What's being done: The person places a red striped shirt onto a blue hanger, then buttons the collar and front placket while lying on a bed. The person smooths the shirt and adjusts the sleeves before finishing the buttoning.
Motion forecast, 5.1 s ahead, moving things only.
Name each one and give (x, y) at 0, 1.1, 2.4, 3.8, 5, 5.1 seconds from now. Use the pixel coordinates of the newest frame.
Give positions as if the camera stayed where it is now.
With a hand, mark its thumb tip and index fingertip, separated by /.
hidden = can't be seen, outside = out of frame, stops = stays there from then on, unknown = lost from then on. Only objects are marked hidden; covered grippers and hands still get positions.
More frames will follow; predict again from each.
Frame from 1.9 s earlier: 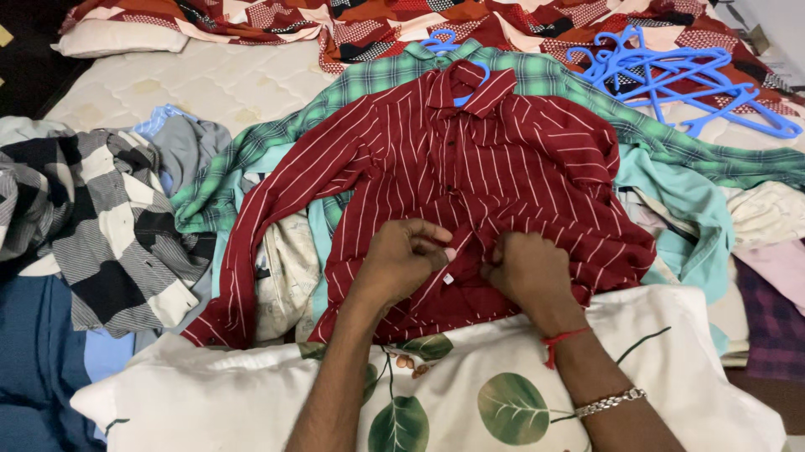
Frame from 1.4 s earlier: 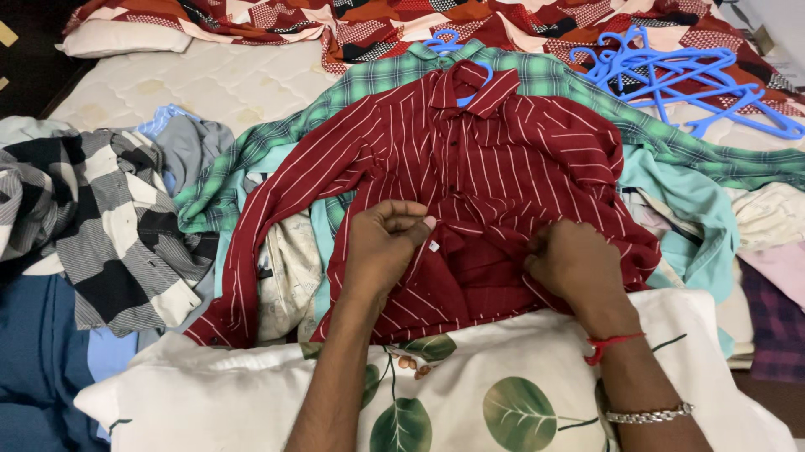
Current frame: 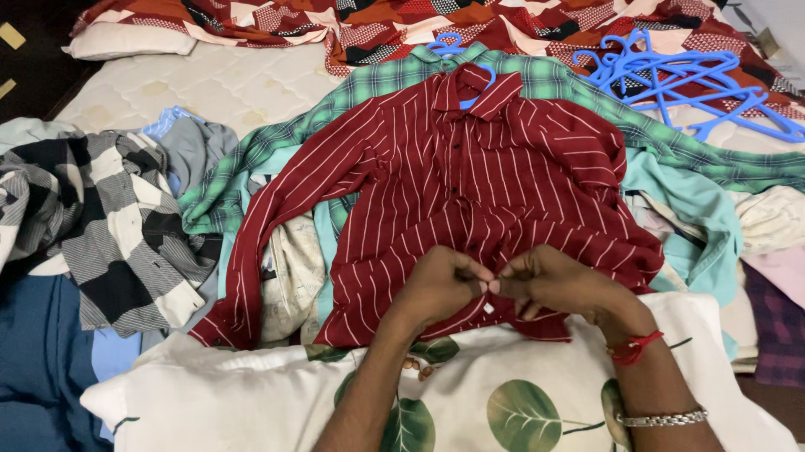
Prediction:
left hand: (489, 289)/(490, 281) (467, 249)/(459, 244) (471, 247)/(465, 239) (475, 249)/(465, 231) (473, 249)/(459, 235) (468, 250)/(457, 237)
right hand: (492, 291)/(497, 303) (486, 256)/(484, 251) (487, 260)/(479, 255) (487, 255)/(493, 255) (482, 262)/(484, 255) (478, 265)/(481, 256)

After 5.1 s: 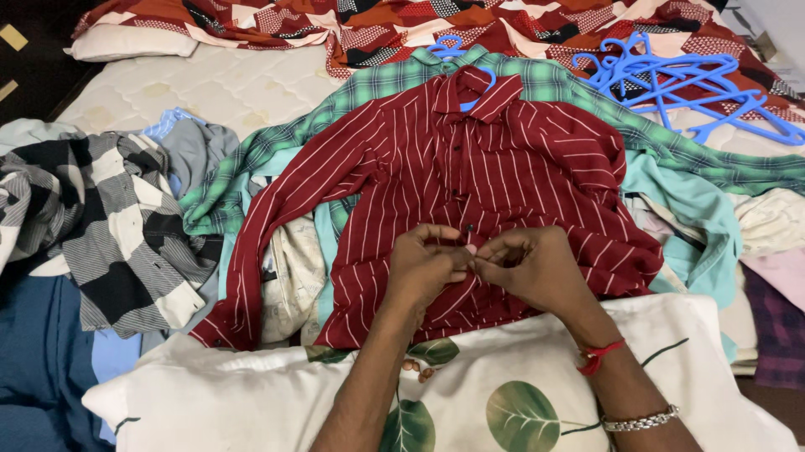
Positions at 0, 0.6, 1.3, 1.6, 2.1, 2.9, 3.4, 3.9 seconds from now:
left hand: (469, 249)/(457, 237) (466, 253)/(453, 261) (473, 251)/(455, 258) (473, 238)/(463, 235) (508, 262)/(484, 213) (433, 285)/(421, 249) (416, 240)/(396, 205) (347, 200)/(346, 194)
right hand: (478, 265)/(481, 255) (476, 276)/(475, 261) (484, 255)/(482, 243) (485, 239)/(483, 239) (495, 228)/(491, 209) (591, 199)/(596, 177) (593, 192)/(579, 192) (609, 234)/(607, 172)

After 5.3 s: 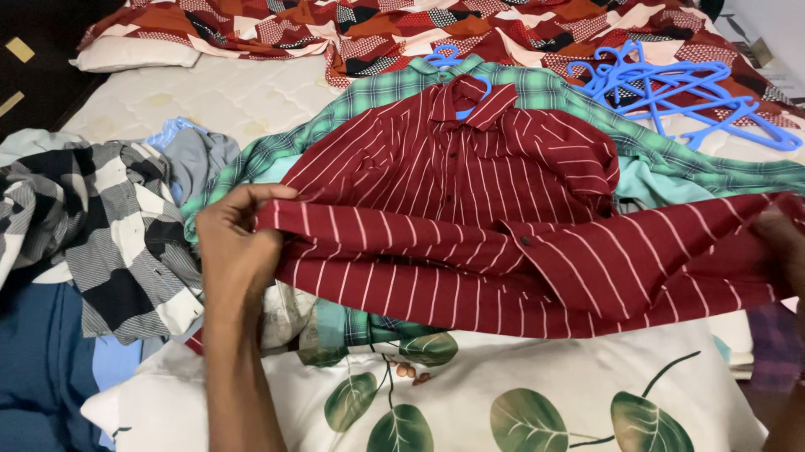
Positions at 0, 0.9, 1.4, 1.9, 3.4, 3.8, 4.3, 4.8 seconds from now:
red striped shirt: (468, 216) (471, 215) (468, 210) (467, 205) (462, 214) (465, 176) (465, 197) (467, 200)
left hand: (278, 226)/(284, 193) (213, 217)/(200, 223) (244, 214)/(256, 196) (274, 230)/(255, 212) (186, 276)/(183, 264) (210, 170)/(208, 155) (295, 237)/(300, 217) (309, 264)/(331, 245)
right hand: (750, 223)/(739, 234) (728, 199)/(714, 197) (752, 207)/(746, 190) (773, 212)/(779, 191) (767, 227)/(769, 210) (751, 178)/(752, 158) (685, 228)/(673, 213) (669, 224)/(668, 226)

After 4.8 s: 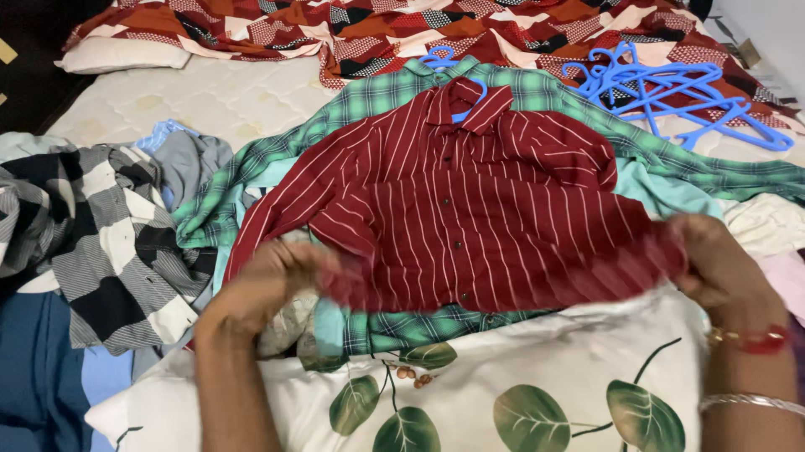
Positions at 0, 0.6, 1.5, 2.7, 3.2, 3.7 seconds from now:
left hand: (308, 268)/(330, 250) (303, 250)/(311, 227) (353, 297)/(362, 287) (357, 261)/(347, 246) (324, 243)/(316, 216) (309, 256)/(306, 231)
right hand: (664, 225)/(663, 227) (635, 212)/(647, 221) (646, 224)/(658, 206) (440, 247)/(439, 230) (514, 183)/(504, 179) (471, 224)/(472, 211)

